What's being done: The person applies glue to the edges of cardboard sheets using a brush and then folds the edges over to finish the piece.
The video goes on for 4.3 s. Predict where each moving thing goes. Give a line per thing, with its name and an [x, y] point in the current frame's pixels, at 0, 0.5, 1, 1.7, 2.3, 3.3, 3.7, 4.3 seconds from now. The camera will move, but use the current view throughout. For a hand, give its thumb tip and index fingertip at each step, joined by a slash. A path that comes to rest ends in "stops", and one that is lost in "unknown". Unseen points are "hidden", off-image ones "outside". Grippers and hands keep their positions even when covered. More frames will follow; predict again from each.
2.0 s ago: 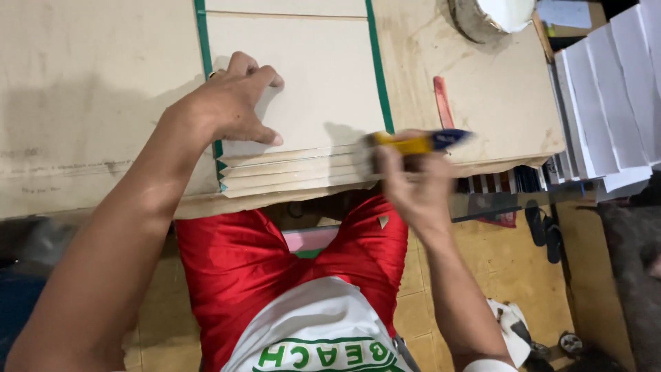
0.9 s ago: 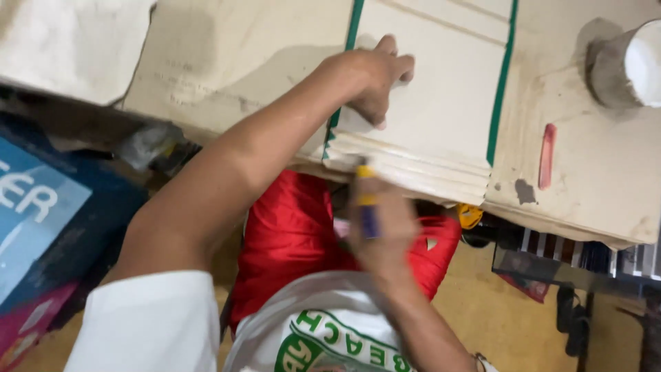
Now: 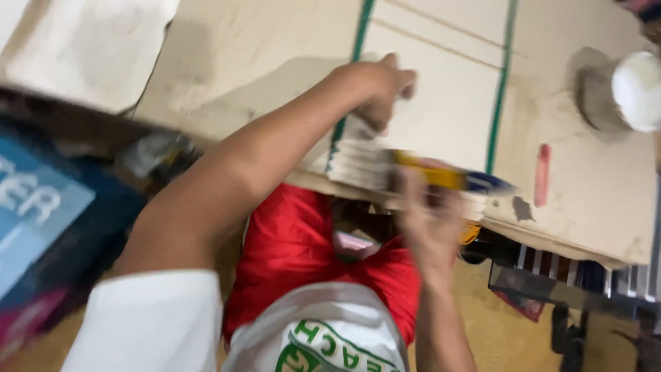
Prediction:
yellow and blue handled glue brush: [434, 176] [417, 162] [433, 172] [344, 176] [361, 231] [488, 240] [407, 181] [634, 187]
left hand: [379, 131]/[408, 97] [378, 129]/[405, 95] [379, 132]/[405, 96] [381, 131]/[406, 96] [375, 132]/[405, 96] [387, 128]/[411, 88] [383, 130]/[406, 90] [373, 128]/[390, 98]
right hand: [404, 165]/[408, 159] [390, 158]/[393, 152] [396, 163]/[398, 170] [345, 176]/[350, 168] [344, 224]/[348, 217] [480, 233]/[488, 226] [407, 182]/[407, 169] [653, 183]/[634, 182]

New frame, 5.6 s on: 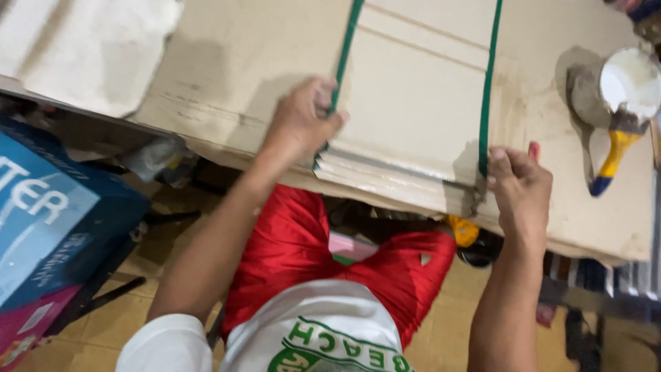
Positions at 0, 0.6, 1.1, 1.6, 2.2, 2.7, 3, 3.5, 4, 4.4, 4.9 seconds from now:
green-edged cardboard book cover: [418, 77] [402, 74] [413, 71] [441, 71] [440, 76] [440, 69] [443, 68] [444, 61] [408, 147] [524, 24] [421, 46]
left hand: [343, 115]/[335, 86] [321, 91]/[318, 67] [322, 104]/[325, 82] [349, 131]/[349, 134] [347, 125]/[336, 140] [356, 163]/[355, 138] [361, 140]/[375, 115] [364, 95]/[362, 82] [332, 133]/[328, 148] [349, 33]/[357, 1] [368, 94]/[362, 48]
right hand: [496, 154]/[490, 151] [456, 174]/[451, 165] [484, 156]/[476, 148] [491, 132]/[510, 116] [489, 132]/[508, 117] [497, 124]/[505, 119] [502, 124]/[510, 120] [476, 137]/[487, 132] [493, 188]/[486, 185] [521, 121]/[545, 105] [513, 117]/[518, 117]

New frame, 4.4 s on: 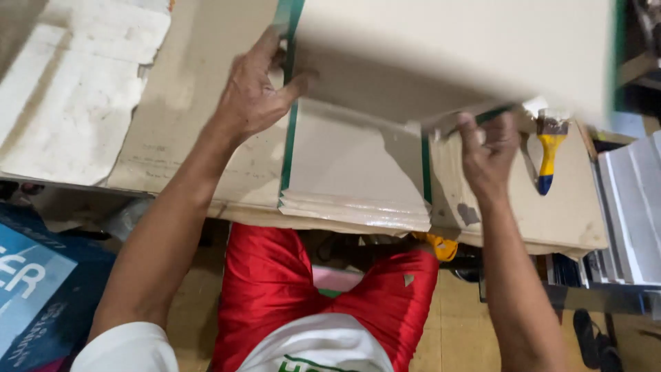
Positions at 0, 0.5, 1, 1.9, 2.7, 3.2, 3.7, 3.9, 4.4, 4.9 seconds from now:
flat red folding tool: [478, 166] [477, 169] [477, 172] [424, 152] [353, 171] [385, 141] [333, 159] [324, 153] [294, 151] [437, 161]
green-edged cardboard book cover: [434, 57] [356, 85] [359, 89] [357, 91] [358, 84] [358, 89] [352, 90] [354, 90] [355, 92] [356, 85]
left hand: [286, 84]/[289, 58] [318, 130]/[306, 93] [369, 171]/[372, 159] [374, 162]/[385, 148] [355, 132]/[385, 109] [323, 163]/[331, 142] [298, 160]/[306, 136] [294, 157]/[305, 134] stops
right hand: [459, 134]/[476, 118] [450, 132]/[457, 131] [467, 186]/[489, 165] [419, 168]/[419, 157] [368, 189]/[369, 180] [381, 160]/[378, 151] [345, 175]/[342, 158] [333, 171]/[326, 150] [299, 168]/[302, 154] [436, 172]/[434, 156]

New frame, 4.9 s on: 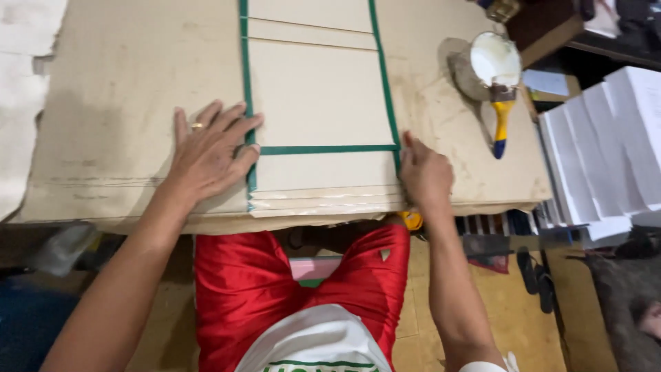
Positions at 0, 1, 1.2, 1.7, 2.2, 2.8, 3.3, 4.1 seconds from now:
flat red folding tool: [407, 141] [437, 137] [440, 152] stops
green-edged cardboard book cover: [316, 67] [316, 61] [315, 64] [294, 85] [59, 161] [39, 161] stops
green-edged cardboard book cover: [325, 168] [325, 168] [325, 168] [325, 168] [325, 168] [325, 168] [339, 119] [340, 118]
left hand: [257, 152]/[262, 123] [237, 144]/[244, 99] [243, 135]/[245, 108] [183, 143]/[168, 95] outside [186, 191]/[176, 156] [262, 162]/[242, 129] [242, 162]/[228, 128]
right hand: [406, 151]/[401, 135] [434, 142]/[438, 139] [403, 135]/[399, 126] [352, 187]/[356, 165] [162, 290]/[167, 295] [425, 174]/[420, 184] [416, 171]/[412, 164] [392, 192]/[387, 188]

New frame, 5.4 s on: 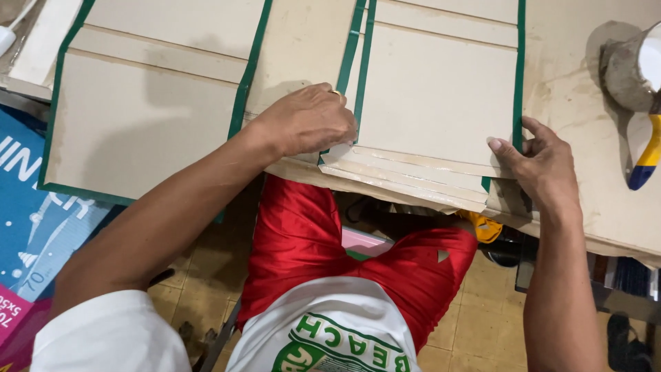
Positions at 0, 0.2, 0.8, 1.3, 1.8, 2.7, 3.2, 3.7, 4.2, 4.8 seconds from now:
flat red folding tool: [546, 154] [546, 154] [546, 154] hidden hidden [548, 146] [478, 163] [489, 137] [485, 151] [482, 124]
green-edged cardboard book cover: [442, 70] [441, 71] [446, 69] [476, 99] [500, 21] [436, 45] [432, 50] [431, 52] [433, 43] [433, 39]
left hand: [342, 121]/[325, 142] [335, 126]/[326, 145] [359, 99]/[365, 80] [347, 120]/[311, 117] [335, 8]/outside [446, 153]/[449, 115] [448, 146]/[453, 116] [445, 144]/[452, 117] [430, 145]/[440, 114] [411, 142]/[422, 108]
right hand: [494, 141]/[523, 117] [494, 140]/[523, 118] [503, 152]/[512, 145] [503, 170]/[507, 174] [533, 140]/[537, 141] [535, 166]/[562, 147] [485, 192]/[481, 166] [488, 153]/[490, 139] [484, 175]/[484, 161] [469, 149]/[469, 131]

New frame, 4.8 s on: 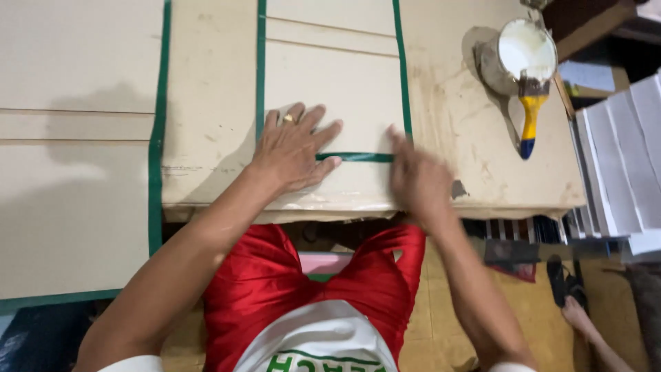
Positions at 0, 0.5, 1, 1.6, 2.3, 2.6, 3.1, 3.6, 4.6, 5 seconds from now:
flat red folding tool: [393, 135] [362, 145] [324, 157] [338, 130] [289, 149] [314, 148] [438, 145] [453, 138] hidden hidden
green-edged cardboard book cover: [333, 68] [333, 79] [329, 74] [324, 76] [328, 76] [329, 73] [332, 64] [332, 64] [344, 90] [341, 90]
left hand: [337, 163]/[340, 129] [324, 152]/[332, 130] [304, 150]/[314, 128] [274, 152]/[288, 129] [256, 159]/[273, 127] [257, 156]/[275, 126] [252, 152]/[271, 122] [254, 136]/[259, 101] [256, 76]/[256, 36] [241, 59]/[256, 56]
right hand: [389, 159]/[385, 142] [363, 166]/[360, 154] [337, 172]/[330, 148] [333, 149]/[329, 136] [300, 170]/[289, 143] [315, 173]/[313, 146] [431, 161]/[430, 140] [423, 134]/[423, 124] [466, 91]/[492, 76] [372, 93]/[353, 91]

